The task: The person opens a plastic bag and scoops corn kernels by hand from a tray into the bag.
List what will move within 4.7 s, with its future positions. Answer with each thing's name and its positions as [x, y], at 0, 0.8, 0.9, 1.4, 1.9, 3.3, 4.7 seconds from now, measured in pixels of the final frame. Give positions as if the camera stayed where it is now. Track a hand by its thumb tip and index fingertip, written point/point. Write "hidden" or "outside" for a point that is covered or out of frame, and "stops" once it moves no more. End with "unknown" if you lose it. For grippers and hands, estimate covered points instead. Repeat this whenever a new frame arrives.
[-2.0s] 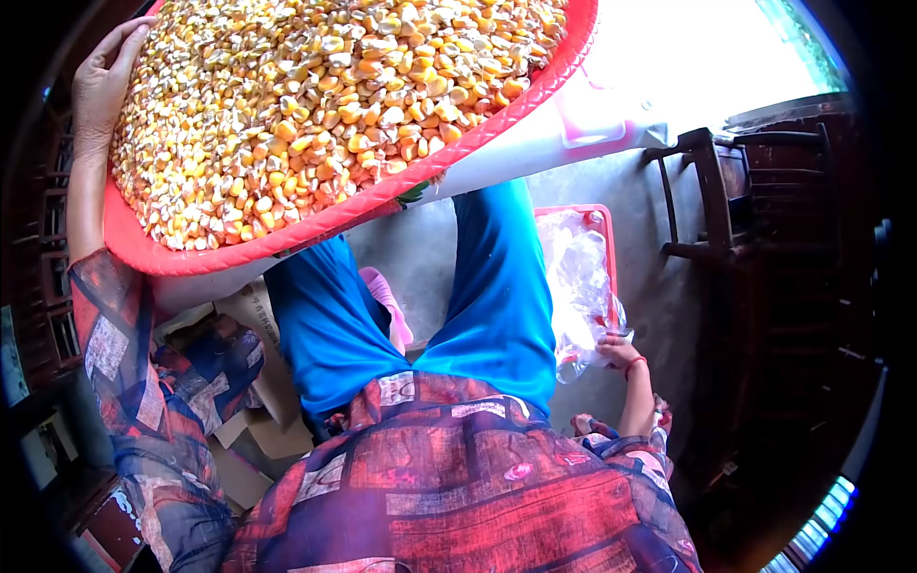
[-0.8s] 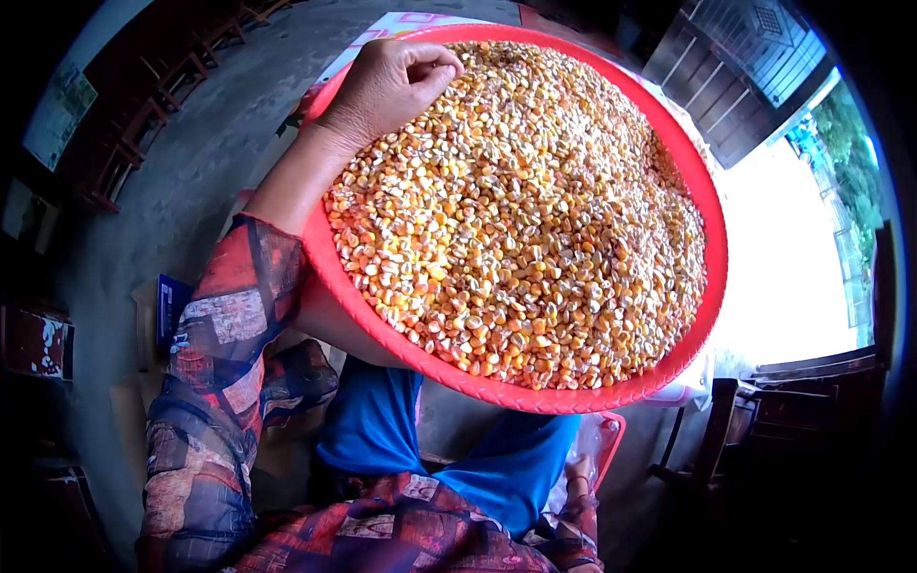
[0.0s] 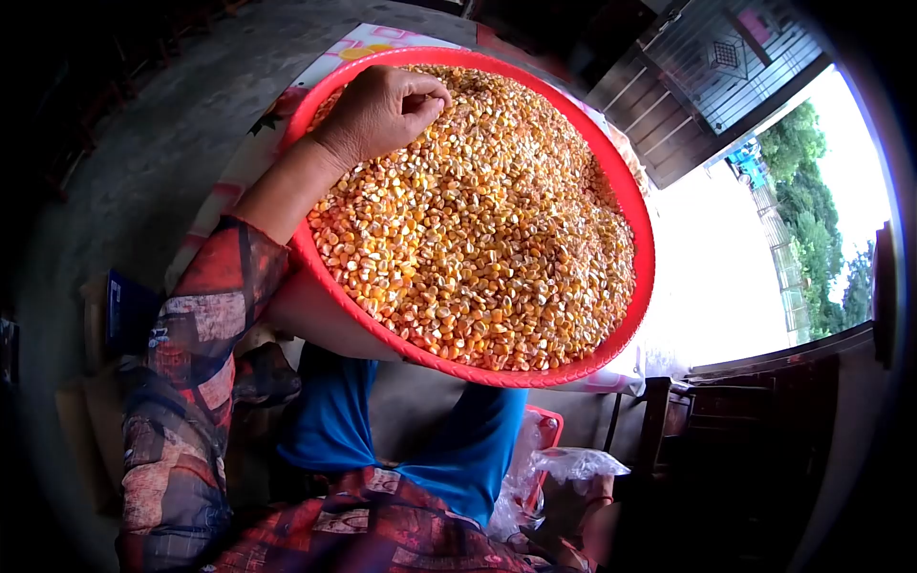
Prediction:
clear plastic bag: [570, 466] [589, 67] [548, 52] [541, 80] [548, 69] [541, 87] [532, 129]
left hand: [440, 104]/[445, 103] [547, 103]/[548, 73] [499, 58]/[495, 64] [529, 78]/[528, 78] [510, 54]/outside [497, 55]/[503, 65] [468, 68]/[499, 31]
right hand: [614, 449]/[612, 443] [613, 90]/[606, 72] [592, 92]/[585, 81] [511, 114]/[543, 67] [625, 105]/[611, 94] [555, 116]/[549, 104] [518, 182]/[528, 102]

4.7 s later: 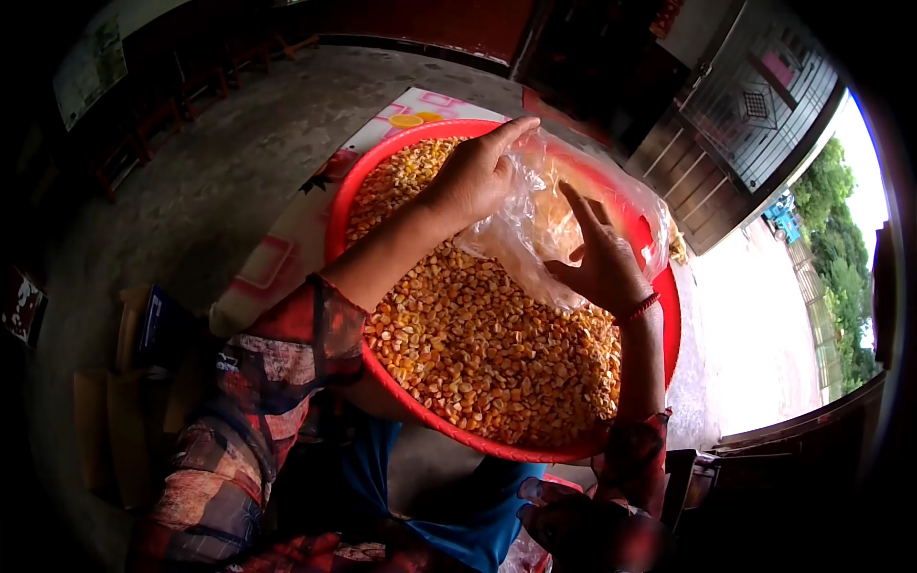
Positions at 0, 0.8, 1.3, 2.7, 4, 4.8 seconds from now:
clear plastic bag: [562, 218] [568, 215] [586, 231] [547, 234] [480, 138] [549, 230]
left hand: [504, 155]/[532, 118] [557, 246]/[527, 242] [565, 248]/[566, 247] [511, 210]/[507, 210] [525, 216]/[540, 149] [540, 273]/[558, 224]
right hand: [546, 269]/[560, 189] [575, 237]/[576, 187] [567, 220]/[559, 213] [622, 235]/[602, 228] [497, 284]/[490, 270] [586, 195]/[577, 207]

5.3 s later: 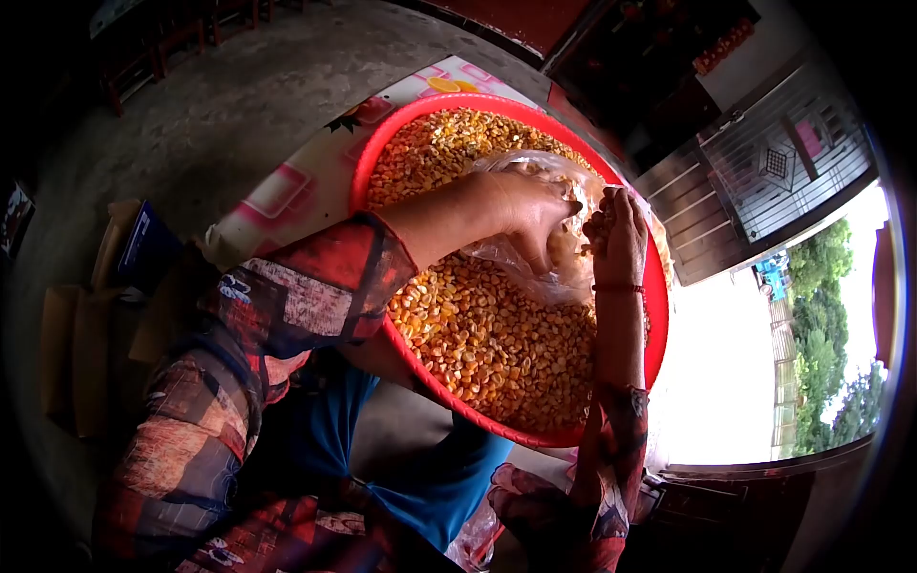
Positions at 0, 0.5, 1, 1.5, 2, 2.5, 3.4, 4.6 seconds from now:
clear plastic bag: [562, 222] [558, 216] [576, 219] [586, 228] [564, 217] [571, 222] [550, 220] [559, 213]
handful of corn kernels: [596, 226] [572, 233] [572, 231] [569, 233] [563, 222] [568, 228] hidden hidden
left hand: [533, 276]/[573, 215] [524, 255]/[572, 188] [546, 232]/[545, 230] [577, 202]/[572, 192] [541, 173]/[531, 146] [571, 151]/[550, 145] [568, 167]/[552, 164] [573, 146]/[564, 141]
right hand: [623, 187]/[608, 191] [578, 209]/[572, 216] [590, 240]/[587, 222] [659, 235]/[657, 225] [609, 262]/[610, 254] [629, 243]/[626, 245] [605, 178]/[583, 187] [590, 268]/[584, 265]

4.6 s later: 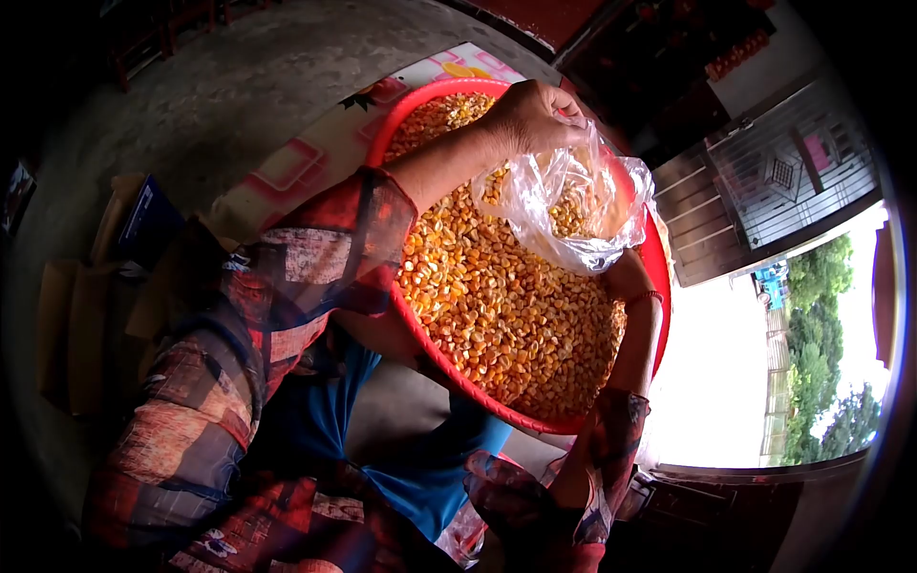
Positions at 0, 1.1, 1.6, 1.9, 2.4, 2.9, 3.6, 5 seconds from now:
clear plastic bag: [570, 201] [557, 201] [556, 186] [560, 191] [562, 200] [565, 206] [581, 199] [577, 191]
left hand: [588, 136]/[578, 131] [552, 180]/[534, 159] [551, 160]/[553, 145] [560, 155]/[559, 112] [555, 175]/[565, 172] [548, 152]/[568, 157] [544, 162]/[554, 163] [539, 132]/[548, 138]
right hand: [595, 259]/[590, 256] [636, 184]/[621, 204] [621, 152]/[603, 175] [630, 163]/[612, 185] [623, 161]/[601, 180] [589, 159]/[574, 187] [595, 252]/[595, 251] [660, 215]/[659, 213]

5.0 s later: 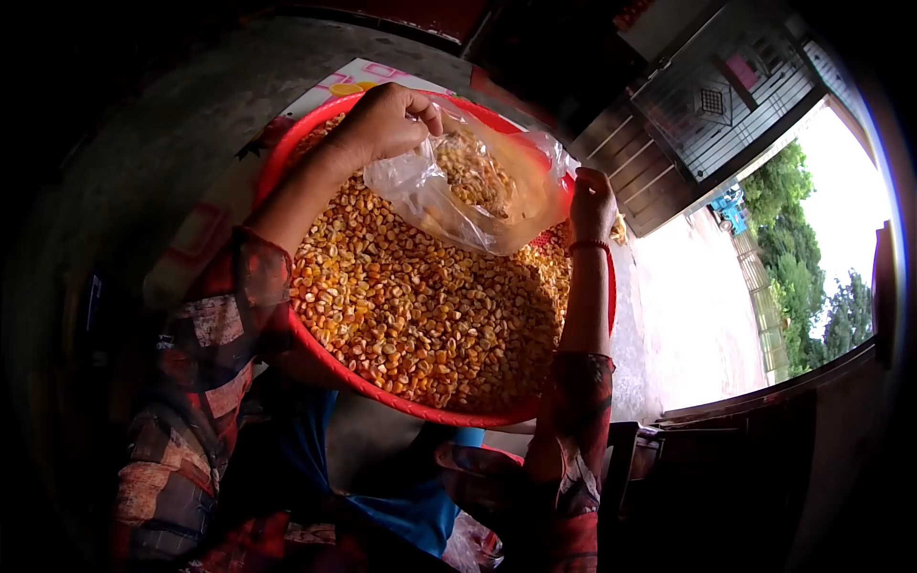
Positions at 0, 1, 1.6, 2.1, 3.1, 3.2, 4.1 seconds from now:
clear plastic bag: [473, 178] [467, 179] [460, 186] [470, 186] [459, 189] [456, 187] [471, 173]
left hand: [418, 131]/[429, 133] [421, 145]/[434, 145] [423, 151]/[437, 152] [421, 150]/[430, 152] [419, 149]/[432, 153] [418, 150]/[433, 152] [421, 141]/[430, 139]
right hand: [577, 176]/[575, 174] [610, 161]/[595, 165] [500, 150]/[499, 150] [524, 215]/[522, 199] [496, 141]/[495, 143] [473, 154]/[470, 152] [401, 304]/[386, 289]

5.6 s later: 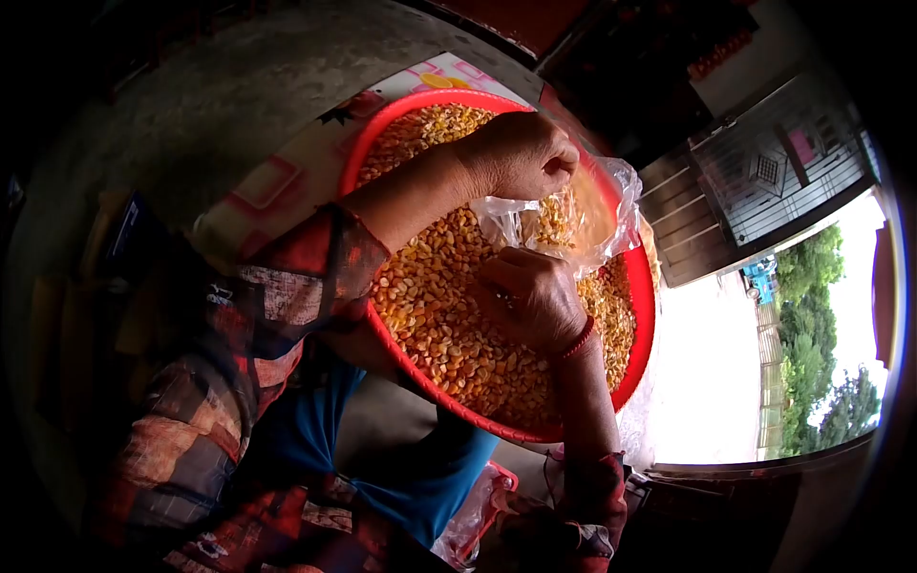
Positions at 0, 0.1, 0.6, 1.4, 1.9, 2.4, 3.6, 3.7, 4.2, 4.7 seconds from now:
clear plastic bag: [570, 212] [574, 215] [567, 215] [592, 214] [551, 199] [543, 209] [555, 206] [556, 207] [554, 205] [544, 204]
left hand: [561, 177]/[557, 171] [561, 206]/[554, 196] [548, 210]/[542, 206] [574, 246]/[585, 219] [513, 155]/[531, 97] [515, 202]/[545, 152] [490, 166]/[529, 139] [495, 166]/[533, 138] [507, 192]/[538, 138] [508, 201]/[532, 137]
right hand: [483, 295]/[493, 286] [472, 304]/[476, 285] [474, 320]/[472, 281] [546, 322]/[547, 305] [593, 276]/[590, 286] [594, 143]/[579, 170] [557, 286]/[561, 283] [569, 281]/[568, 278] [643, 203]/[628, 227] [551, 144]/[537, 166]

